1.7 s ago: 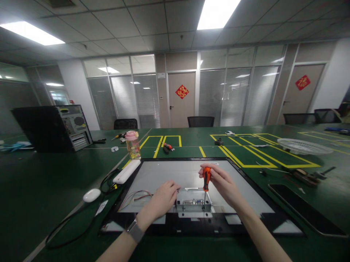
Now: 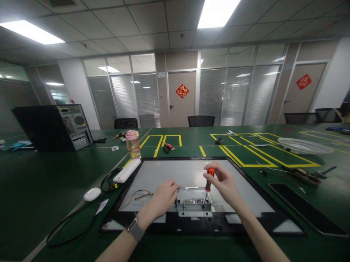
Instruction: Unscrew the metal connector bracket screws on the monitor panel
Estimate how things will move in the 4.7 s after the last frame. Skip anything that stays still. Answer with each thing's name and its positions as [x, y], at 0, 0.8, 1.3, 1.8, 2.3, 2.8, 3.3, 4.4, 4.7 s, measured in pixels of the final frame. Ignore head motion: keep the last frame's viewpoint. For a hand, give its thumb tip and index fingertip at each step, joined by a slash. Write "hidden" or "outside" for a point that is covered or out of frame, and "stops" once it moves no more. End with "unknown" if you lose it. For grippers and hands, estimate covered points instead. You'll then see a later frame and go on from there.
right hand: [205, 173]/[205, 171] [212, 168]/[204, 163] [212, 169]/[203, 165] [207, 173]/[208, 176] [209, 171]/[204, 170] [212, 170]/[207, 171] [210, 169]/[204, 166] [205, 174]/[205, 172] [212, 168]/[205, 164]

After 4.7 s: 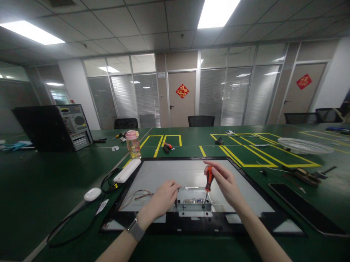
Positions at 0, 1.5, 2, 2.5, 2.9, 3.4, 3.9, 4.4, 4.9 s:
right hand: [212, 168]/[205, 164] [212, 169]/[203, 167] [212, 168]/[203, 165] [209, 171]/[202, 167] [205, 175]/[204, 171] [205, 172]/[200, 167] [205, 172]/[204, 170] [210, 170]/[205, 166] [211, 169]/[203, 169]

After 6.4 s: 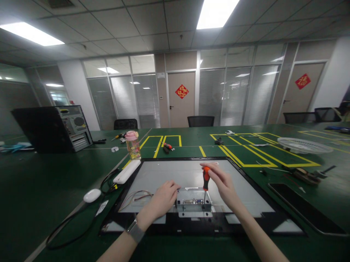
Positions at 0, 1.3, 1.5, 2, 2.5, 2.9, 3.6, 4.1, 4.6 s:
right hand: [208, 171]/[201, 167] [205, 173]/[202, 169] [208, 170]/[202, 169] [208, 171]/[202, 169] [204, 175]/[202, 175] [206, 173]/[201, 169] [210, 171]/[201, 170] [209, 171]/[200, 166] [210, 171]/[201, 169]

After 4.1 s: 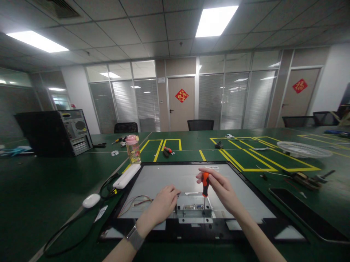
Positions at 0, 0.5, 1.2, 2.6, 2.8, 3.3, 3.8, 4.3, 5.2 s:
right hand: [209, 176]/[200, 170] [210, 175]/[201, 173] [206, 178]/[203, 177] [209, 176]/[202, 173] [210, 175]/[205, 180] [208, 178]/[205, 181] [207, 178]/[200, 173] [208, 175]/[203, 172] [207, 176]/[206, 171]

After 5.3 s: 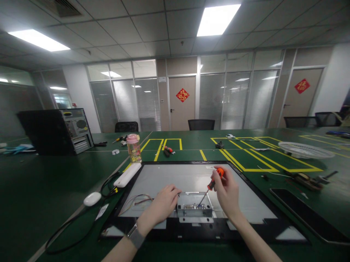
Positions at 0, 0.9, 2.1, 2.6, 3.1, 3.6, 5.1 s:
orange and black screwdriver: [211, 186] [194, 194] stops
left hand: [176, 195]/[181, 197] [177, 195]/[182, 195] [180, 218]/[180, 191] [182, 215]/[180, 191] stops
right hand: [214, 171]/[213, 170] [197, 183]/[194, 179] [204, 178]/[196, 174] [203, 178]/[196, 174] [203, 178]/[195, 171] [203, 178]/[195, 169] [201, 180]/[195, 174]

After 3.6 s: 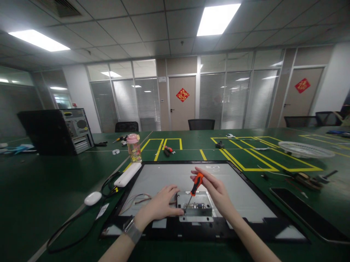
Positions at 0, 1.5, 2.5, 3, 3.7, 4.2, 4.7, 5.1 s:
right hand: [202, 178]/[195, 169] [201, 180]/[195, 173] [198, 181]/[193, 174] [199, 181]/[194, 176] [199, 187]/[199, 185] [199, 184]/[196, 180] [203, 178]/[194, 172] [200, 181]/[194, 173]

